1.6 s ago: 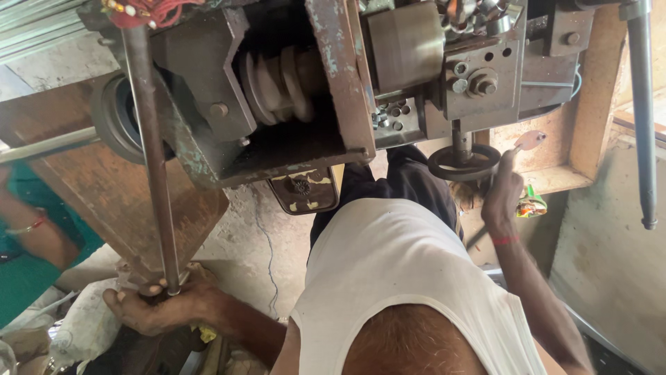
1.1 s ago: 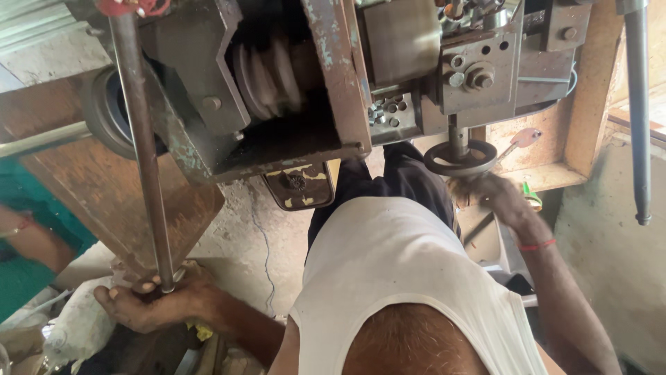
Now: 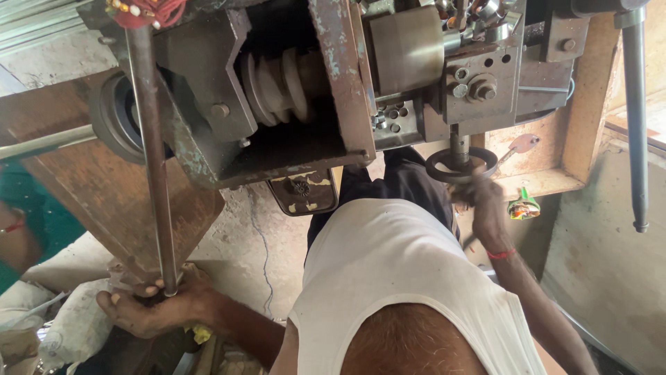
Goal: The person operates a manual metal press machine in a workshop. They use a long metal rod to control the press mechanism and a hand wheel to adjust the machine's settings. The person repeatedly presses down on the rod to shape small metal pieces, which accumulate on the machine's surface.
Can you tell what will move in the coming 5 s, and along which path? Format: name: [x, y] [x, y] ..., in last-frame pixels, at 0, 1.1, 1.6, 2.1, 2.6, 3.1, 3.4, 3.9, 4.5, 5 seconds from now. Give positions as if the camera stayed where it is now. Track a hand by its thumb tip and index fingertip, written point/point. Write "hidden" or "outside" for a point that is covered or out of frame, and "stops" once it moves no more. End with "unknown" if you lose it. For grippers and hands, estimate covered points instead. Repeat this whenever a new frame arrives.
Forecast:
left hand: [115, 303]/[98, 287] [135, 273]/[134, 288] [166, 272]/[128, 297] [122, 300]/[105, 286] [119, 305]/[97, 292] [116, 303]/[107, 286] [115, 303]/[114, 283] [118, 305]/[117, 278] [127, 277]/[140, 289] [145, 260]/[129, 288]
right hand: [479, 168]/[453, 171] [461, 166]/[455, 159] [462, 170]/[462, 166] [450, 172]/[448, 163] [518, 149]/[476, 153] [442, 179]/[443, 176] [473, 175]/[464, 180] [447, 176]/[444, 167] [449, 181]/[441, 182] [521, 151]/[478, 155]

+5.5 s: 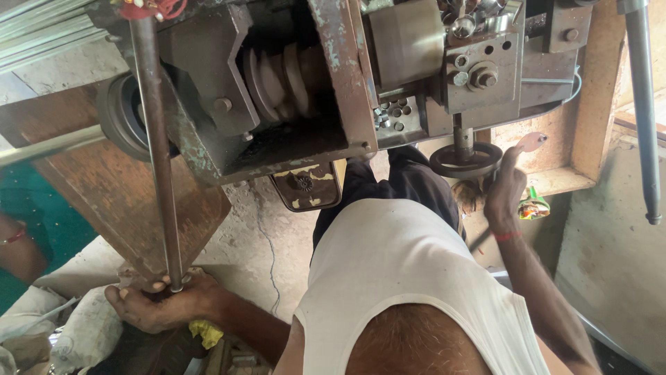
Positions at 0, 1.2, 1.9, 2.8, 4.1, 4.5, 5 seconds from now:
left hand: [126, 292]/[138, 280] [177, 267]/[129, 290] [152, 275]/[153, 286] [142, 272]/[158, 286] [129, 299]/[114, 284] [138, 273]/[152, 284] [130, 288]/[156, 289]
right hand: [508, 149]/[472, 158] [464, 180]/[460, 168] [525, 146]/[482, 153] [453, 165]/[451, 167] [468, 171]/[454, 178] [525, 147]/[481, 156] [527, 145]/[481, 153]

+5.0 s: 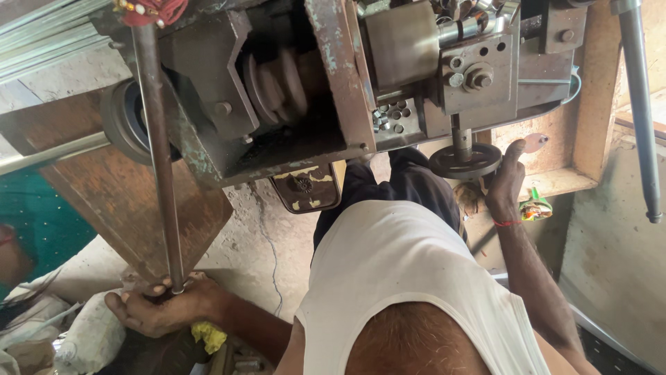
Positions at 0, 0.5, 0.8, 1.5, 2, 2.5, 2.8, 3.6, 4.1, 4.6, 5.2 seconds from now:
long steel lever rod: [160, 156] [165, 156] [162, 151] [165, 144] [184, 152] [189, 167] [190, 156] [189, 161] [193, 159] [182, 158] [183, 150]
black hand wheel: [465, 160] [467, 162] [466, 165] [453, 155] [442, 154] stops
pile of small metal rings: [477, 15] [477, 15] [477, 15] [477, 15] [477, 15] [477, 15] outside outside outside outside outside
left hand: [130, 288]/[156, 290] [130, 296]/[116, 283] [127, 290]/[109, 278] [163, 272]/[159, 259] [235, 251]/[212, 230] [239, 250]/[213, 224] [241, 245]/[221, 222] [240, 245]/[218, 226] [243, 243]/[220, 226] [236, 248]/[212, 228] [237, 243]/[214, 225]
right hand: [524, 142]/[479, 152] [457, 168]/[450, 169] [475, 171]/[466, 170] [426, 170]/[418, 164] [478, 156]/[487, 147] [506, 16]/outside outside outside [507, 13]/outside outside outside

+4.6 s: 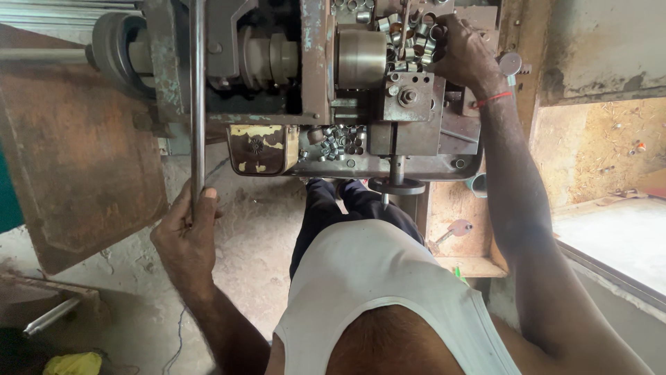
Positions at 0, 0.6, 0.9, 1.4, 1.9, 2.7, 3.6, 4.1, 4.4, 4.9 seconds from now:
pile of small metal rings: [416, 40] [418, 39] [415, 37] [415, 36] [416, 38] [399, 34] [394, 27] [394, 31] [401, 28] [399, 27]
right hand: [430, 66]/[440, 20] [427, 69]/[442, 14] [426, 61]/[441, 25] [434, 51]/[439, 29] [422, 68]/[441, 32] [414, 67]/[418, 28] [410, 51]/[410, 33] [413, 49]/[409, 30] [417, 66]/[416, 42] [408, 52]/[419, 31]

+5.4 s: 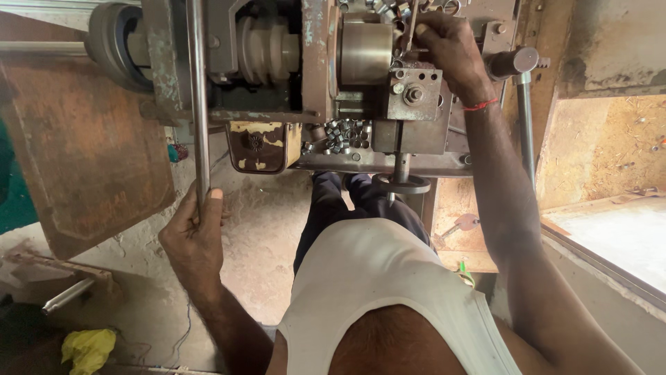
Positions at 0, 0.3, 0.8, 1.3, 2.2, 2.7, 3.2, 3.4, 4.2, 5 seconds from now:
long steel lever rod: [200, 98] [200, 99] [182, 87] [182, 86] [195, 94] [200, 98] [197, 100] [197, 100] [172, 95] [180, 95]
pile of small metal rings: [402, 17] [402, 21] [406, 21] [407, 21] [421, 24] [404, 27] hidden hidden hidden hidden
left hand: [216, 194]/[200, 176] [217, 194]/[199, 176] [206, 199]/[198, 186] [207, 201]/[193, 184] [213, 199]/[200, 182] [216, 197]/[201, 179] [214, 201]/[202, 183] [214, 202]/[202, 185] [221, 217]/[232, 206] [226, 234]/[245, 214]
right hand: [423, 27]/[415, 21] [423, 33]/[419, 27] [420, 36]/[435, 23] [406, 35]/[431, 16] [413, 51]/[442, 4] [410, 53]/[411, 34] [444, 72]/[442, 65] [443, 100]/[439, 92] [534, 240]/[541, 227] [511, 254]/[517, 240]

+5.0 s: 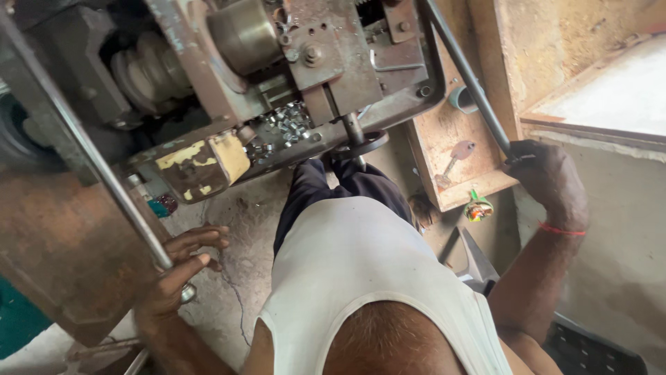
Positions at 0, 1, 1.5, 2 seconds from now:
left hand: [202, 260]/[214, 234] [175, 236]/[162, 232] [177, 233]/[172, 226] [175, 230]/[172, 223]
right hand: [507, 167]/[510, 150] outside outside outside

